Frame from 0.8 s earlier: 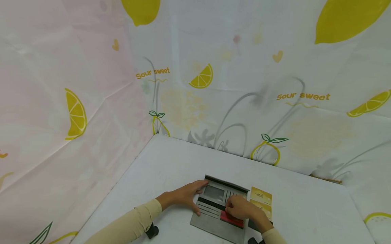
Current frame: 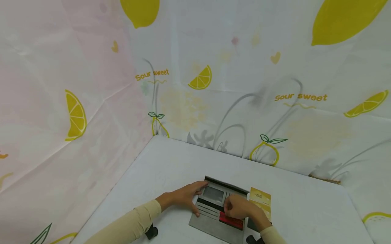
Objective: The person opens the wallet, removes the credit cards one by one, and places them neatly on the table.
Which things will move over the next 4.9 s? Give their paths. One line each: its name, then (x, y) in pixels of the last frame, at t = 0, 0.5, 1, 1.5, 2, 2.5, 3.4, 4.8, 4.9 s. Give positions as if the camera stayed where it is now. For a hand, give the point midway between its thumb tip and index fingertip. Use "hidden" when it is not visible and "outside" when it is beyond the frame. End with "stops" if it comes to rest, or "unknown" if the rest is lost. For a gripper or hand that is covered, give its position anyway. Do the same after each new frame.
red card with black stripe: (230, 216) (231, 216) (232, 216) (232, 215) (234, 209) (239, 209) (274, 208) (282, 205) (282, 205)
right hand: (224, 215) (224, 214) (225, 212) (227, 211) (230, 202) (235, 203) (270, 201) (277, 198) (277, 198)

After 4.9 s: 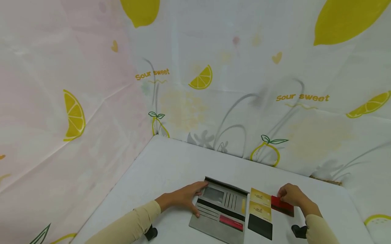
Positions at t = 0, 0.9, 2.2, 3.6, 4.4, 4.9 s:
red VIP card: (232, 222) (232, 222) (232, 222) (231, 222) (232, 218) (231, 210)
right hand: (278, 199) (263, 187) (225, 219) (224, 220) (225, 212) (227, 202)

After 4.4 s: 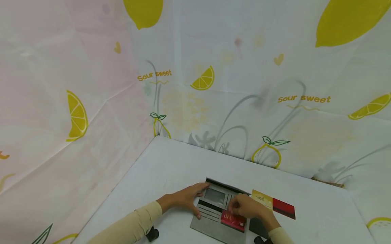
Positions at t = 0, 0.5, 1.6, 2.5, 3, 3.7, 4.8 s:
red VIP card: (233, 219) (233, 211) (268, 216) (287, 224) stops
right hand: (227, 213) (228, 203) (262, 209) (282, 216) (279, 215) (273, 212) (228, 224)

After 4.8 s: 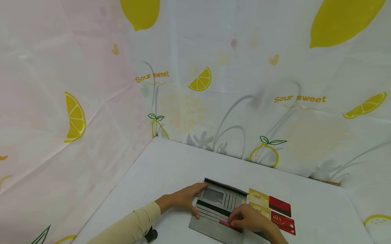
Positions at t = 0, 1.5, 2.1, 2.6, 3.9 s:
red card with black stripe: (230, 226) (231, 220) (232, 216) (239, 215) (286, 240)
right hand: (226, 224) (227, 215) (230, 208) (237, 208) (285, 239)

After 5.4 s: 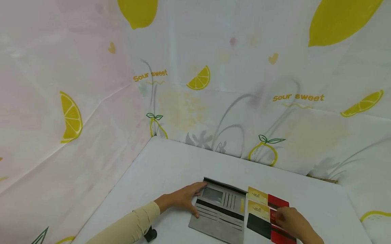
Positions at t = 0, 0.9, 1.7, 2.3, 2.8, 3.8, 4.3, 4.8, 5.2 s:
gold card: (243, 205) (243, 205) (242, 205) (243, 205) (242, 206) (245, 205) (247, 206) (247, 207) (251, 208)
right hand: (270, 221) (243, 205) (241, 201) (241, 202) (240, 203) (244, 202) (249, 202) (243, 201) (244, 200)

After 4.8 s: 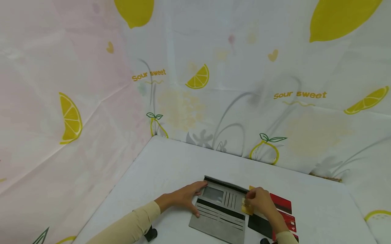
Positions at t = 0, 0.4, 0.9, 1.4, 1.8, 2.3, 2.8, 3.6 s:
gold card: (248, 207) (251, 208) (254, 209) (255, 211) (259, 225) (260, 239) (258, 242) hidden
right hand: (243, 201) (244, 200) (254, 204) (256, 207) (258, 218) (262, 235) (259, 240) unknown

